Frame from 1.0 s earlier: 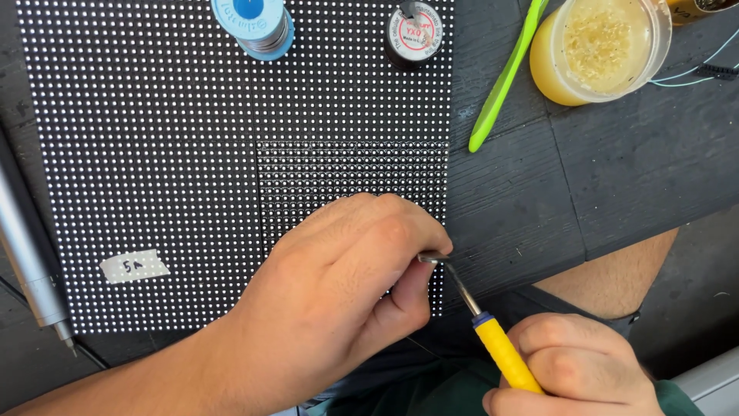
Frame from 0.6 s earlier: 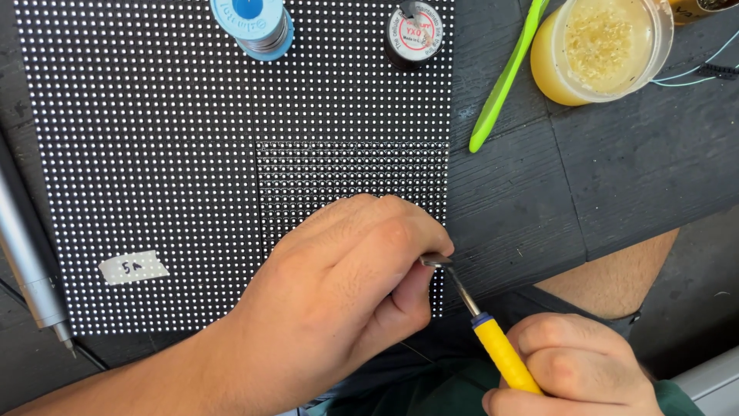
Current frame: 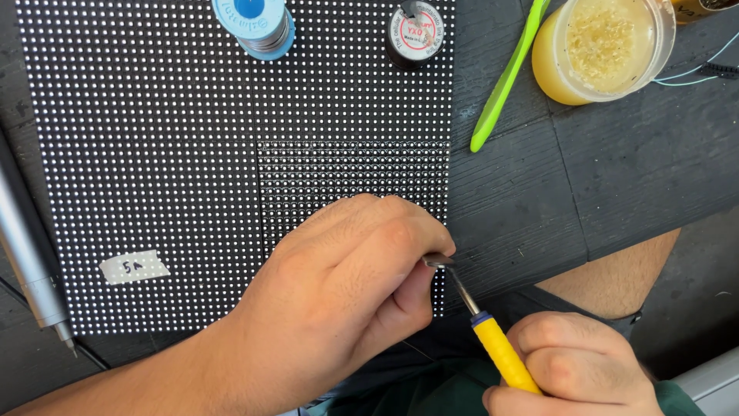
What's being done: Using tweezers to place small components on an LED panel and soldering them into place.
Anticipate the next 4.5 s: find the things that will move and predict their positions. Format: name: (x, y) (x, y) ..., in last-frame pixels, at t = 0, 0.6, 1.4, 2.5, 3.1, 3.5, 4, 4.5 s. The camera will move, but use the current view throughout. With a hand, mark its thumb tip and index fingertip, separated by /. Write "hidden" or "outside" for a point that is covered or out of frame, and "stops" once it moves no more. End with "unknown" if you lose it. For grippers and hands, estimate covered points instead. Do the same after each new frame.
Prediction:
yellow-handled soldering iron: (493, 337) (490, 339) (486, 342) (482, 350) (490, 351) stops
left hand: (419, 249)/(443, 253) (418, 252)/(441, 256) (420, 257)/(440, 263) (429, 269)/(439, 263) (429, 273)/(440, 261) (434, 273)/(442, 262) stops
right hand: (500, 381)/(496, 400) (498, 367)/(495, 402) (491, 382)/(486, 400) (487, 408)/(473, 405) outside/(487, 412) outside/(487, 408) outside/(490, 404) outside/(491, 408)

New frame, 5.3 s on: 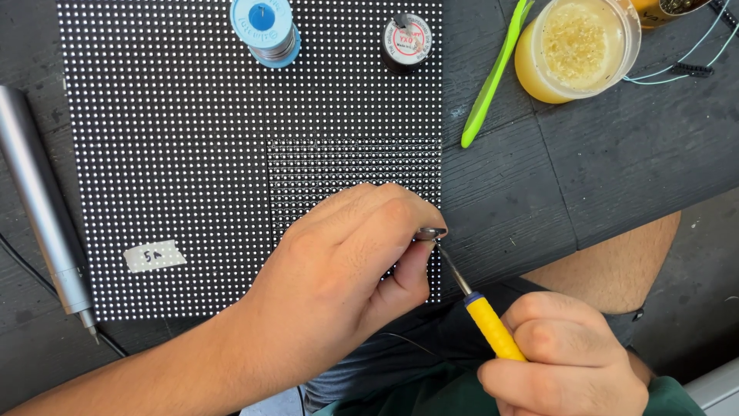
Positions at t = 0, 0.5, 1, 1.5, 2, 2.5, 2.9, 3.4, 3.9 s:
yellow-handled soldering iron: (486, 318) (488, 319) (487, 319) (491, 318) (497, 312) (493, 312) (495, 315) (512, 321) (571, 292)
dark metal tweezers: (430, 233) (430, 233) (430, 234) (429, 234) (427, 234) (427, 234) (427, 234) (426, 234) (404, 218)
right hand: (497, 383)/(484, 374) (502, 386)/(485, 377) (499, 381)/(483, 373) (494, 377)/(506, 384) (504, 371)/(555, 400) (498, 370)/(538, 400) (497, 371)/(544, 403) (502, 365)/(554, 404) (571, 371)/(626, 400)

